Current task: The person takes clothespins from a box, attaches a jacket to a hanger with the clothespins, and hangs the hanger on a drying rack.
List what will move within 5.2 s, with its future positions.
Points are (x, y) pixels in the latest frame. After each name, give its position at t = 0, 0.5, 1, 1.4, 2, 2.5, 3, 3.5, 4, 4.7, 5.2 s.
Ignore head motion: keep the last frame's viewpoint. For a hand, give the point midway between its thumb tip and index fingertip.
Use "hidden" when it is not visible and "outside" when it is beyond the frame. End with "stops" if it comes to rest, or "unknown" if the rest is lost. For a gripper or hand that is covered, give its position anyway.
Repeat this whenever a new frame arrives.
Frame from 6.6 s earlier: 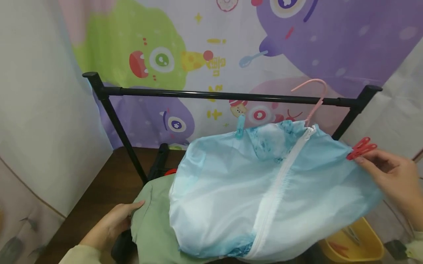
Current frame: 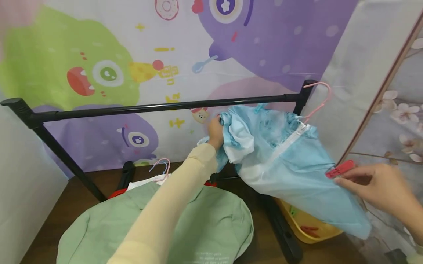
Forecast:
light blue jacket pinned to pink hanger: (284, 160) (282, 169) stops
green jacket on pink hanger: (175, 231) (175, 231) (175, 231) (175, 231) (159, 237) (157, 238) (157, 237) (157, 236) (154, 233) (153, 236) (151, 237)
left hand: (223, 121) (233, 164) (207, 168) (158, 178) (107, 197) (97, 202) (98, 204) stops
right hand: (329, 179) (315, 174) (323, 173) (322, 169) (242, 173) (220, 188) (216, 187) (217, 190) (217, 185) (220, 189) (221, 192)

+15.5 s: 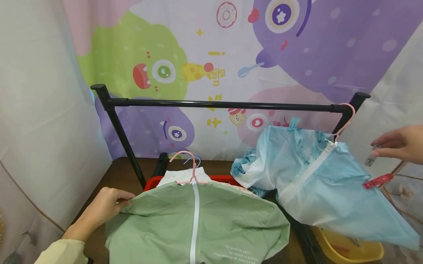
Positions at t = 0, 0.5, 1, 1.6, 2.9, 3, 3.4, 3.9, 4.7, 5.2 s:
grey clothespin: hidden (338, 143) (288, 152) (259, 156) (178, 169) (174, 171) (159, 176) (154, 180) stops

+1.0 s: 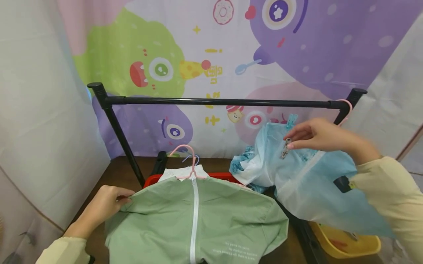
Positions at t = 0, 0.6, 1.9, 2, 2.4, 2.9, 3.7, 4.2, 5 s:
grey clothespin: (286, 149) (257, 154) (177, 167) (172, 169) (157, 175) (153, 179) stops
right hand: (281, 144) (253, 149) (179, 165) (174, 165) (156, 165) (149, 169) (150, 170) (161, 178) (214, 182)

